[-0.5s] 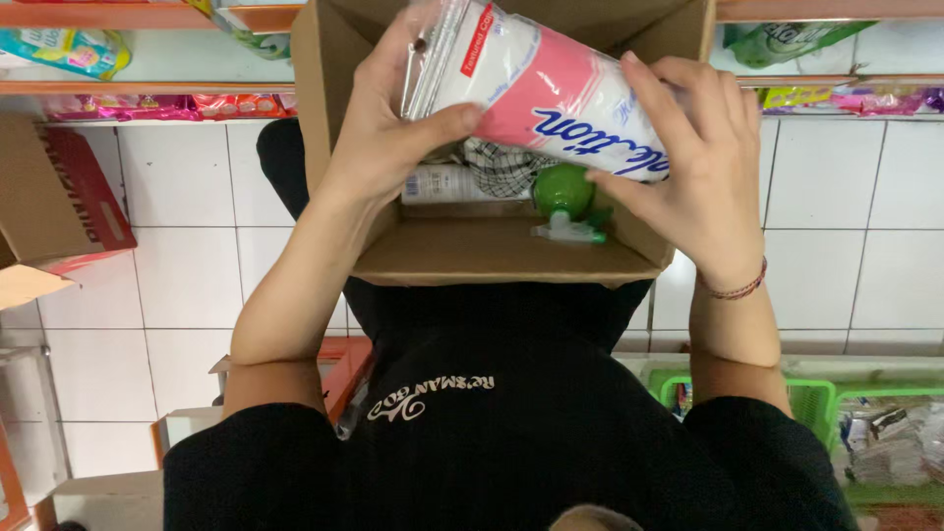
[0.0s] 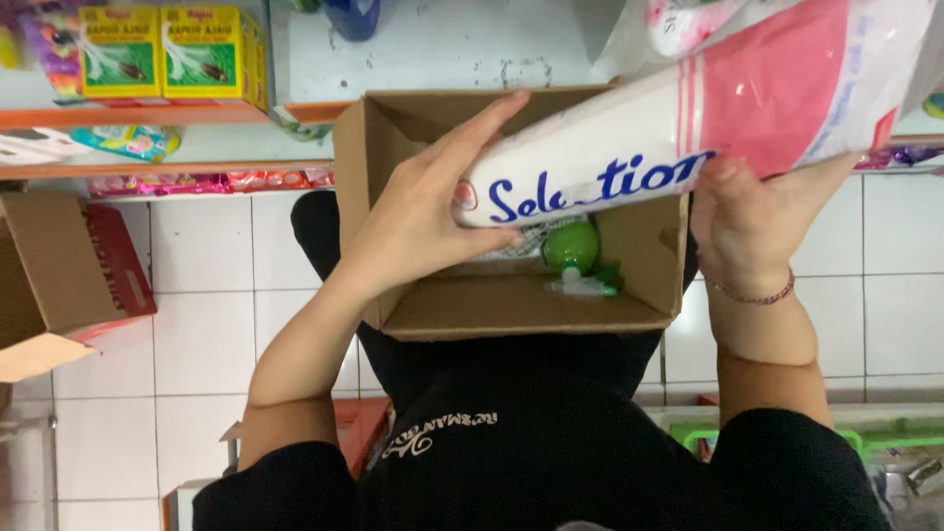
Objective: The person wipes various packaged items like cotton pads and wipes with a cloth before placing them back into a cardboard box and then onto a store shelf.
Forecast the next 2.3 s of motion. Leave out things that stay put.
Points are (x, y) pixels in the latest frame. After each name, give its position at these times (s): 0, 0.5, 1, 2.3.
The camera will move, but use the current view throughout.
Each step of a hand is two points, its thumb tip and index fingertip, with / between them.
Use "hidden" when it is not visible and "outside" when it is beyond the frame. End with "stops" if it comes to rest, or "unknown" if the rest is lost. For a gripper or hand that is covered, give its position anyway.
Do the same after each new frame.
pink and white Selection cotton pad pack: (693, 118) outside outside outside
left hand: (520, 252)/(524, 87) (486, 28)/outside outside outside
right hand: (716, 166)/(819, 56) outside outside outside

